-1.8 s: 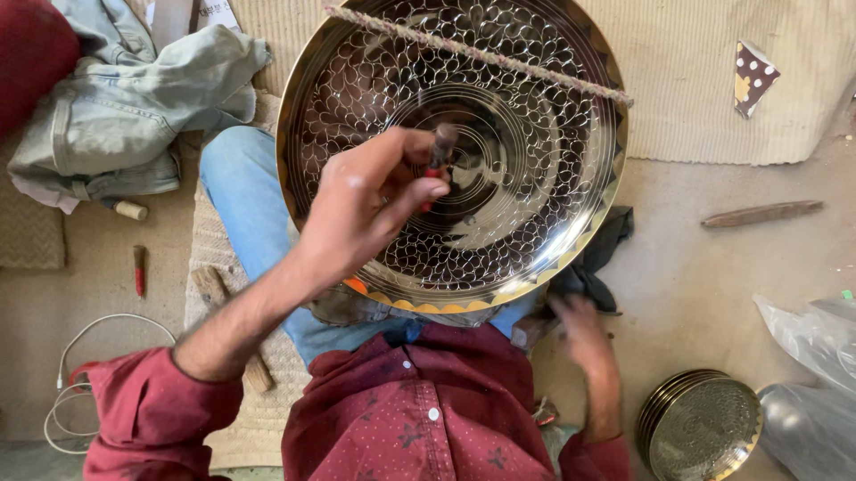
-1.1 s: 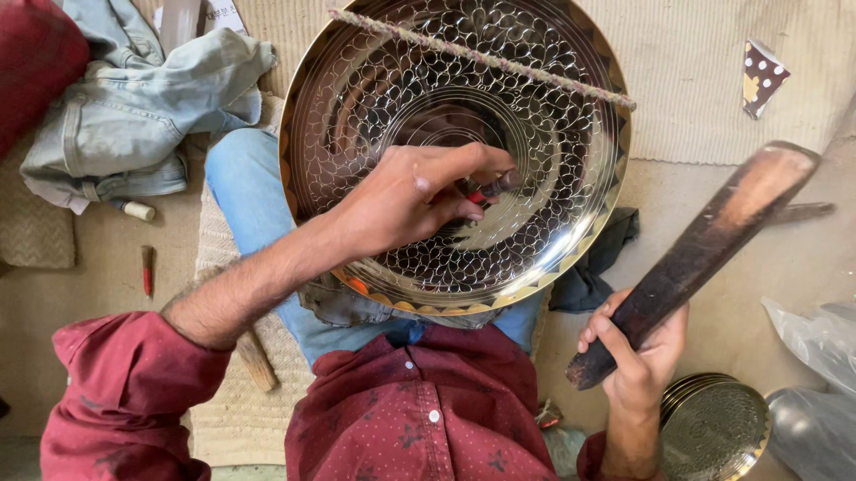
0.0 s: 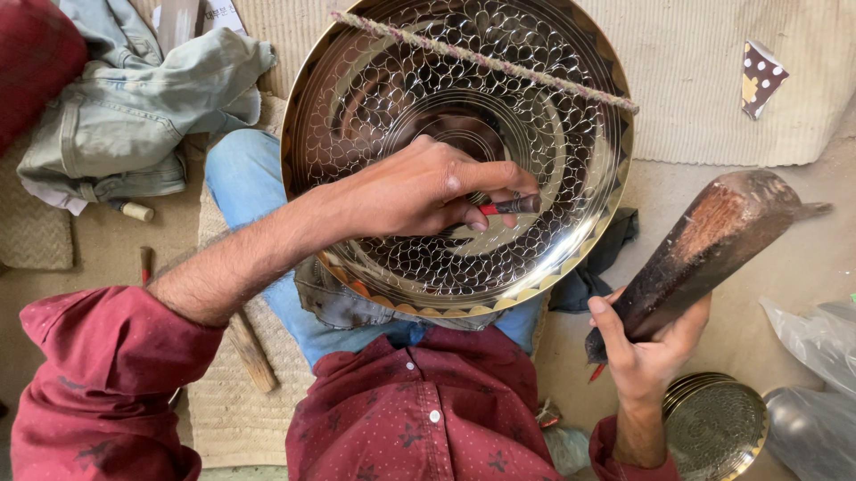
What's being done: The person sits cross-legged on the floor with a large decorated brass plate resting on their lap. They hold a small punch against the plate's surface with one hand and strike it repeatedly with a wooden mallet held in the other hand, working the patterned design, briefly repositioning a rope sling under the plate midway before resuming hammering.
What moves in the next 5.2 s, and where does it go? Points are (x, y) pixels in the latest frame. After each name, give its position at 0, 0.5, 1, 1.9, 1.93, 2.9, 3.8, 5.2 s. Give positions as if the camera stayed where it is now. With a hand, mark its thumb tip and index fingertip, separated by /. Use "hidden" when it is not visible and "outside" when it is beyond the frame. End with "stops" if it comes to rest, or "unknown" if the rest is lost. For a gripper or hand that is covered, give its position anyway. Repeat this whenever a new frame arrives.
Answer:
small metal punch with red band: (507, 206) (506, 210) (463, 187) (506, 217) (511, 216) (504, 233) (423, 180) (483, 189)
dark wooden mallet: (693, 262) (741, 307) (612, 180) (587, 236) (591, 243) (618, 285) (557, 132) (628, 167)
left hand: (487, 227)/(535, 181) (490, 227)/(535, 190) (460, 191)/(478, 154) (481, 228)/(536, 196) (483, 231)/(537, 200) (479, 244)/(539, 225) (433, 197)/(420, 153) (473, 213)/(495, 160)
right hand: (603, 303)/(695, 266) (630, 300)/(762, 286) (630, 258)/(645, 194) (607, 289)/(640, 235) (599, 293)/(641, 241) (572, 309)/(641, 286) (635, 211)/(622, 120) (622, 257)/(630, 180)

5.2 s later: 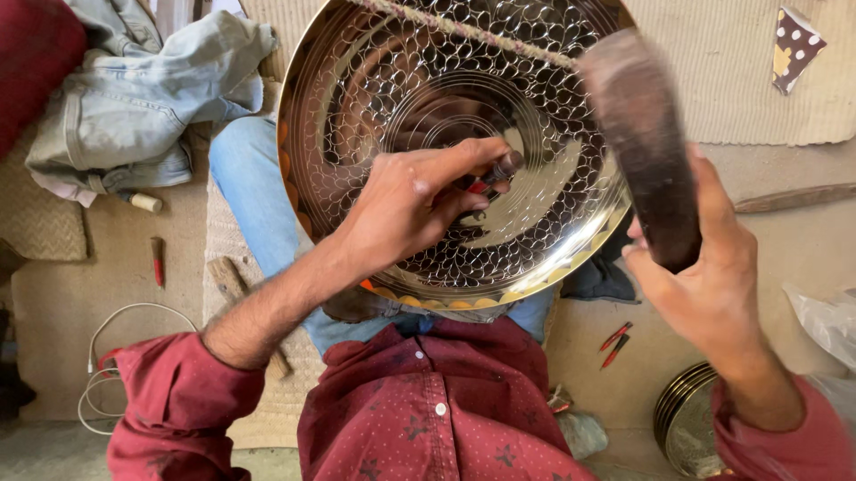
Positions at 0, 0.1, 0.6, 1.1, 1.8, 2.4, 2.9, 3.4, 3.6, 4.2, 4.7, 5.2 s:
small metal punch with red band: (492, 176) (489, 187) (515, 234) (537, 210) (524, 216) (508, 173) (464, 162) (451, 175) (428, 167) (481, 167) (524, 206) (519, 225)
dark wooden mallet: (646, 150) (586, 189) (630, 275) (601, 294) (599, 258) (765, 190) (579, 115) (550, 146) (556, 107) (588, 142) (660, 230) (586, 256)
left hand: (482, 201)/(504, 146) (481, 205)/(513, 155) (490, 244)/(553, 228) (510, 229)/(574, 208) (505, 226)/(560, 207) (484, 192)/(522, 148) (456, 179)/(466, 129) (454, 185)/(445, 144) (453, 181)/(422, 145) (471, 177)/(484, 144) (490, 219)/(547, 186) (497, 220)/(553, 209)
right hand: (637, 245)/(648, 164) (631, 256)/(657, 175) (574, 298)/(617, 272) (561, 304)/(626, 293) (586, 286)/(659, 262) (670, 219)/(762, 181) (650, 196)/(654, 96) (654, 200)/(591, 95) (676, 181)/(623, 76) (676, 216)/(655, 110) (602, 291)/(674, 231) (574, 301)/(627, 261)

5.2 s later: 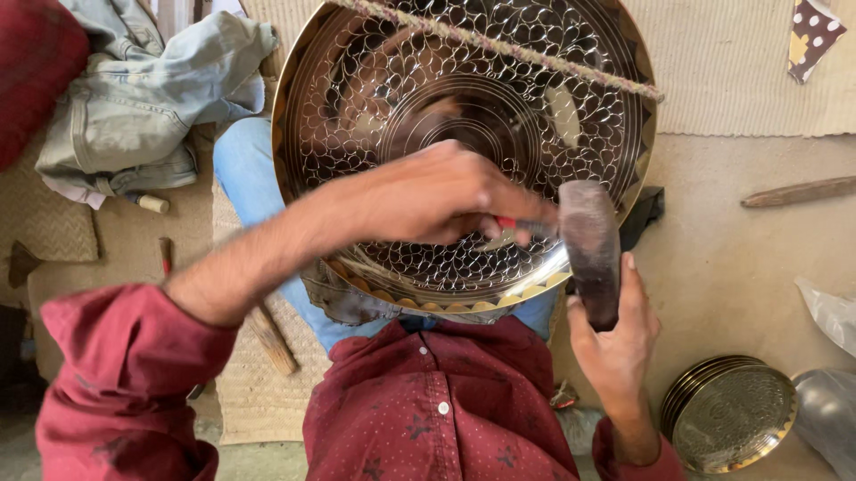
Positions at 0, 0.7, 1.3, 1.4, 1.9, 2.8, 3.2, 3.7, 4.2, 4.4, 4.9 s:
small metal punch with red band: (522, 224) (428, 164) (519, 199) (520, 205) (508, 186) (419, 166) (400, 156) (534, 197) (536, 219) (535, 225) (531, 192)
dark wooden mallet: (591, 254) (556, 142) (709, 208) (749, 268) (679, 191) (544, 94) (543, 142) (662, 281) (724, 347) (641, 274) (638, 264)
left hand: (499, 219)/(556, 208) (445, 175)/(419, 135) (497, 214)/(550, 180) (493, 218)/(554, 191) (482, 201)/(532, 159) (437, 182)/(417, 143) (434, 174)/(397, 136) (513, 216)/(570, 175) (504, 238)/(572, 213) (500, 241)/(572, 220) (504, 217)/(566, 177)
right hand: (579, 299)/(632, 258) (676, 195)/(658, 111) (642, 272)/(739, 222) (633, 285)/(757, 251) (626, 264)/(672, 214) (648, 176)/(580, 90) (652, 201)/(619, 108) (565, 285)/(629, 266) (612, 309)/(723, 326) (587, 303)/(637, 286) (584, 301)/(656, 279)

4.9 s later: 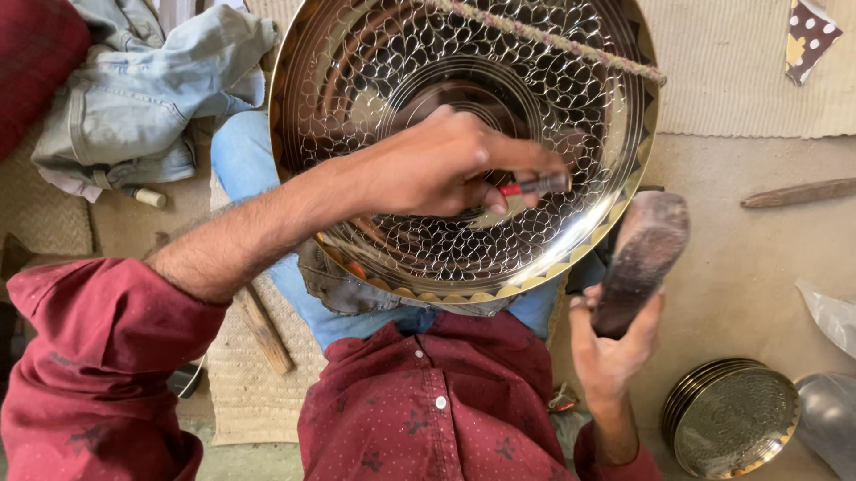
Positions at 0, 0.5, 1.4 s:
small metal punch with red band: (531, 186) (530, 205) (526, 224)
dark wooden mallet: (638, 263) (686, 257) (665, 259)
left hand: (504, 211)/(566, 170) (508, 223)/(564, 188) (495, 233)/(565, 216)
right hand: (584, 301)/(657, 277) (609, 292)/(690, 274) (585, 299)/(657, 264)

